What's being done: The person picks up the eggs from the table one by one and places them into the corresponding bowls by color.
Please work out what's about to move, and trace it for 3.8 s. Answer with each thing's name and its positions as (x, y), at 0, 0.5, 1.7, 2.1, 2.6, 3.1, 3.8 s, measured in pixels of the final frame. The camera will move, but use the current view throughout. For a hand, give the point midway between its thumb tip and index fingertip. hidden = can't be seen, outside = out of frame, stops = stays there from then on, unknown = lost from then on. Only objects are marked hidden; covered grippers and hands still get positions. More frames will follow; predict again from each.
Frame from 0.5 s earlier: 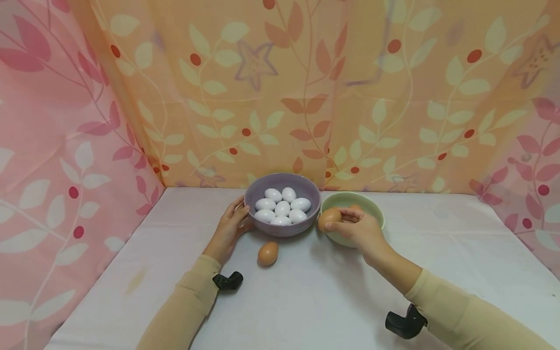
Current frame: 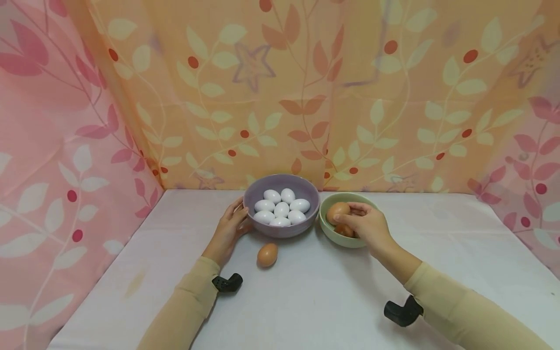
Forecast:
right hand: (340, 210) (338, 212) (334, 218) (333, 220) (325, 215) (302, 235) (283, 250)

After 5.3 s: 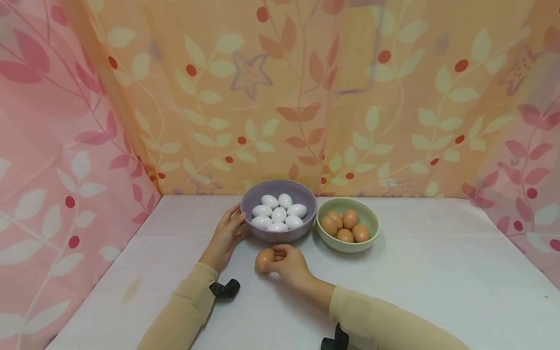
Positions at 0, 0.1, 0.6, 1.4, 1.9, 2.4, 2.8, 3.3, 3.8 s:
brown egg: (265, 260) (264, 259) (265, 261) (288, 260) (307, 244) (328, 224) (340, 213) stops
right hand: (266, 259) (265, 260) (265, 262) (289, 260) (308, 241) (329, 222) (342, 208) stops

